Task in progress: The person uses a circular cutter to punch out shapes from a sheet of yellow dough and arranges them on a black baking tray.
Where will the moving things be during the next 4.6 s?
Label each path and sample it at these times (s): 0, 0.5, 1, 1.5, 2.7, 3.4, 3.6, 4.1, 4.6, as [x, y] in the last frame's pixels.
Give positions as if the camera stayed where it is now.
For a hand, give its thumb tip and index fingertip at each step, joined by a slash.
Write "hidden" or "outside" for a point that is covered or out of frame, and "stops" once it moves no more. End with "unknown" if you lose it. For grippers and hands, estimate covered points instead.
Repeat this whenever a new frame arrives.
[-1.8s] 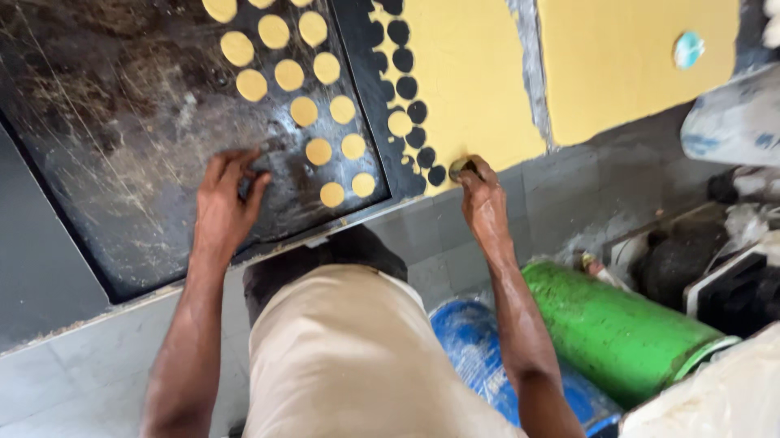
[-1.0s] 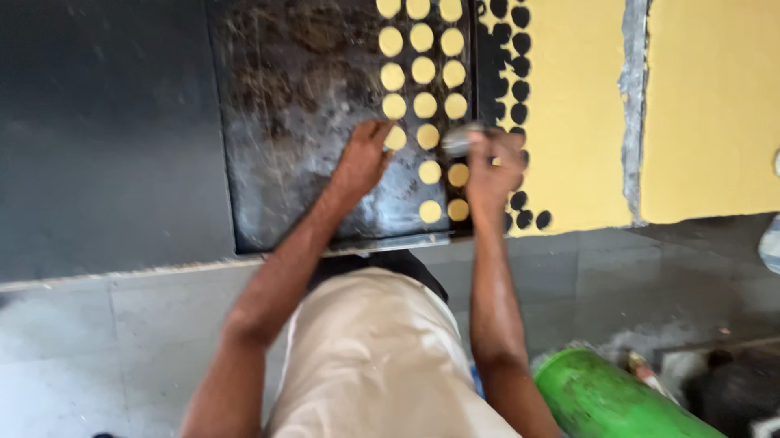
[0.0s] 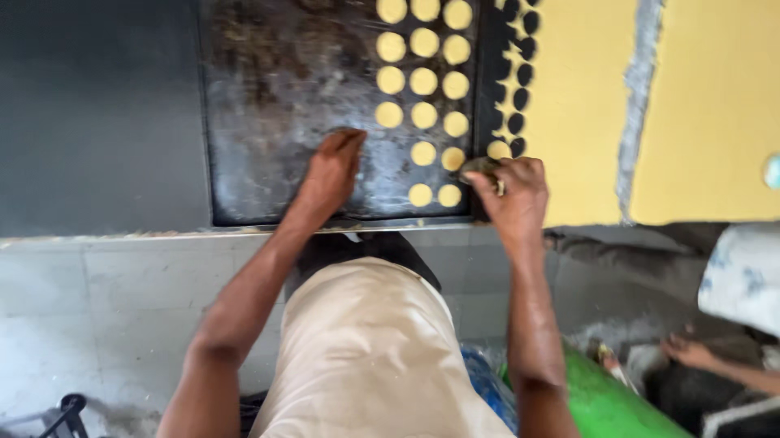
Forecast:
metal circular cutter: [477, 170] [522, 154] [516, 167] [384, 191] [521, 146] [465, 74] [541, 143] [536, 140] [341, 24]
yellow dough disc: hidden [372, 154] [375, 150] [358, 177] stops
yellow dough disc: hidden hidden hidden hidden hidden [339, 21] [335, 10] outside outside
left hand: [353, 155]/[363, 133] [378, 174]/[379, 137] [370, 172]/[374, 141] [344, 196]/[361, 172] [369, 225]/[370, 213] [346, 41]/outside [335, 36]/outside [322, 32]/[317, 10] [310, 60]/[318, 26]
right hand: [470, 176]/[491, 171] [533, 165]/[538, 165] [525, 171]/[518, 167] [375, 204]/[390, 194] [526, 142]/[536, 135] [480, 74]/[483, 81] [547, 160]/[544, 154] [542, 135]/[549, 130] [341, 24]/[370, 43]

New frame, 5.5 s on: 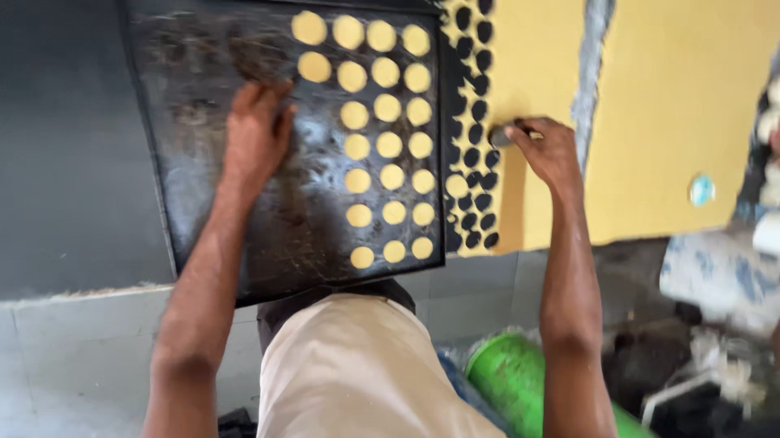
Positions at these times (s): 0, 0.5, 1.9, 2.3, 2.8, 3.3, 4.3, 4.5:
metal circular cutter: [502, 135] [352, 90] [313, 104] [488, 86] [496, 65] [325, 142] [402, 112] [315, 178]
yellow dough disc: hidden [307, 105] [259, 73] stops
yellow dough disc: hidden hidden [267, 124] [282, 119] [250, 110] stops
yellow dough disc: hidden hidden hidden hidden hidden [197, 180] [158, 164] [158, 164]
left hand: [290, 104]/[289, 79] [304, 113]/[309, 81] [282, 132]/[284, 100] [295, 143]/[282, 109] [275, 149]/[267, 129] [267, 169]/[266, 135] [260, 198]/[260, 173] [269, 199]/[275, 166]
right hand: [510, 128]/[519, 123] [359, 81]/[368, 78] [315, 96]/[331, 96] [498, 98]/[494, 98] [495, 58]/[509, 49] [322, 129]/[341, 136] [399, 112]/[415, 107] [309, 192]/[331, 175]

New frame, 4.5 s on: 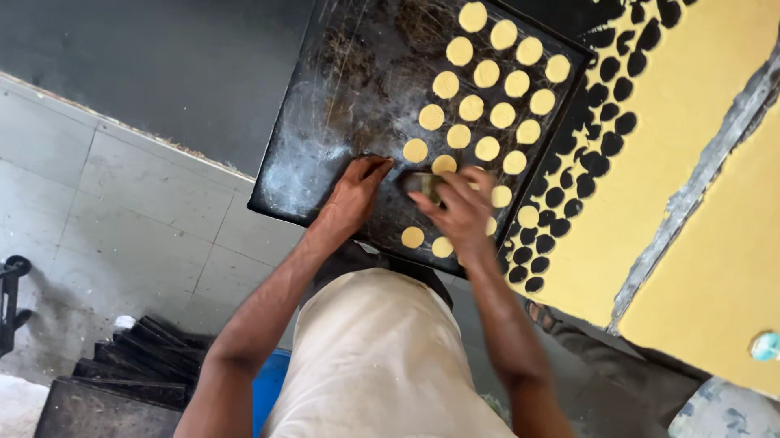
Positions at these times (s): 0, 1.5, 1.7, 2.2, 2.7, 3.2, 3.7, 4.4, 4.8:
metal circular cutter: [422, 185] [404, 199] [483, 175] [648, 99] [573, 81] [498, 42] [695, 80] [453, 48] [547, 92]
yellow dough disc: hidden hidden [389, 192] [396, 228] stops
left hand: [370, 184]/[391, 160] [364, 200]/[384, 177] [376, 214]/[393, 182] [381, 195]/[385, 172] [349, 148]/[351, 125] [428, 24]/outside [435, 14]/outside [376, 45]/[397, 0] [420, 61]/[425, 13]
right hand: [412, 194]/[436, 188] [400, 210]/[420, 203] [489, 173]/[497, 181] [651, 111]/[649, 103] [574, 78]/[591, 75] [492, 54]/[501, 61] [703, 91]/[691, 83] [436, 58]/[472, 47] [548, 105]/[552, 101]

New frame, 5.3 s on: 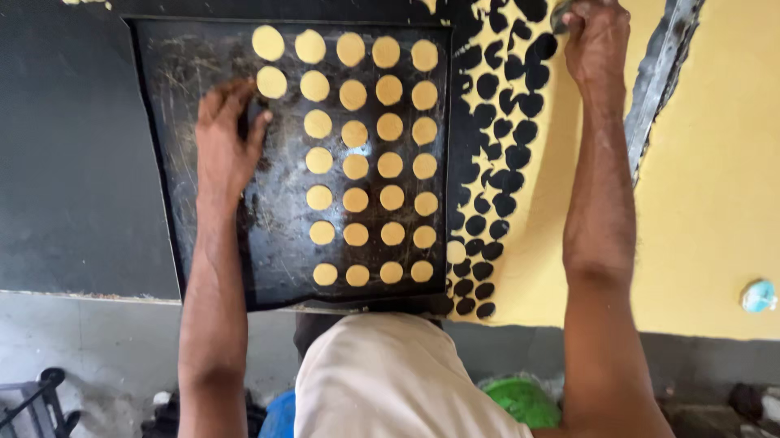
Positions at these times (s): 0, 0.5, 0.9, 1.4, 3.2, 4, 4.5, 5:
metal circular cutter: [563, 17] [347, 96] [361, 117] [587, 16] hidden [343, 129] [600, 11] [508, 87]
yellow dough disc: hidden hidden [240, 129] [277, 116] stops
yellow dough disc: hidden hidden hidden hidden hidden [242, 188] [276, 203] [286, 190]
left hand: [271, 116]/[256, 80] [221, 135]/[217, 103] [261, 148]/[237, 111] [281, 154]/[264, 122] [269, 203]/[258, 183] [260, 195]/[250, 162] [270, 218]/[250, 190] [264, 230]/[255, 214]
right hand: [576, 22]/[563, 20] [339, 115]/[364, 90] [371, 126]/[379, 125] [603, 27]/[587, 23] unknown

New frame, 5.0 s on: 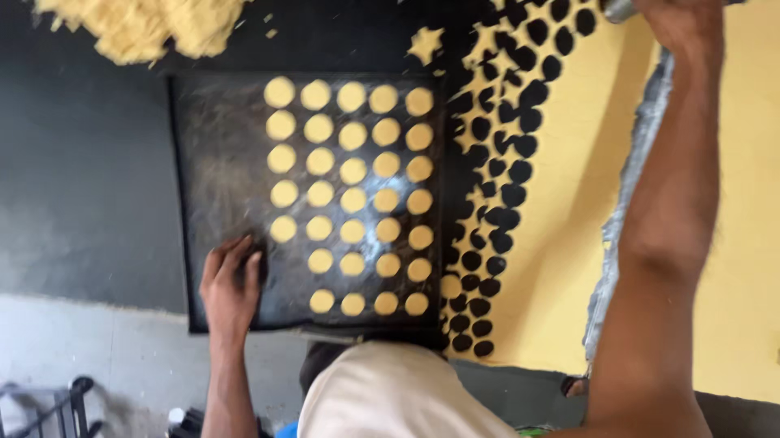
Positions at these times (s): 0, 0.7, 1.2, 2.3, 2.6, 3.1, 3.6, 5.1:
metal circular cutter: [504, 114] [347, 240] [480, 304] [341, 276] [425, 282] [503, 263] [349, 279] [317, 298]
yellow dough disc: hidden [268, 263] [270, 250] [253, 272] stops
yellow dough disc: hidden hidden hidden [284, 308] [293, 297] [262, 310] stops
left hand: [258, 257]/[251, 241] [289, 250]/[286, 225] [294, 248]/[282, 218] [299, 291]/[309, 265] [307, 294]/[312, 267] [270, 277]/[268, 255] [230, 283]/[242, 259] [205, 300]/[207, 281]

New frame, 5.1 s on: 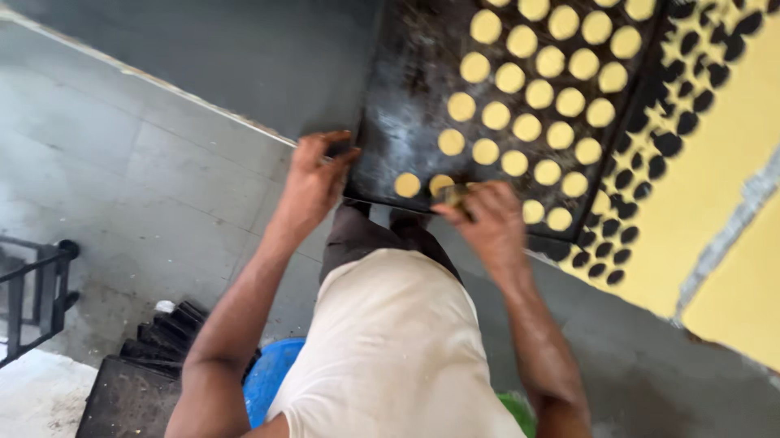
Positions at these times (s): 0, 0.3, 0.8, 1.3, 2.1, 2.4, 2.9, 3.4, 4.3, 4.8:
metal circular cutter: [452, 198] [425, 179] [628, 197] [621, 196] [572, 192] [652, 194] [574, 182] [477, 163] [645, 170] [489, 139]
left hand: [341, 168]/[355, 148] [344, 167]/[358, 147] [372, 155]/[385, 141] [354, 155]/[366, 141] [386, 164]/[398, 134] [377, 168]/[384, 134] [339, 158]/[339, 136] [361, 174]/[354, 139] [351, 147]/[356, 128] [412, 145]/[424, 110]
right hand: [444, 207]/[469, 198] [424, 177]/[431, 176] [630, 209]/[624, 203] [619, 190]/[637, 190] [572, 202]/[577, 198] [647, 207]/[645, 199] [572, 187]/[592, 181] [476, 167]/[487, 168] [640, 175]/[658, 176] [494, 139]/[499, 142]

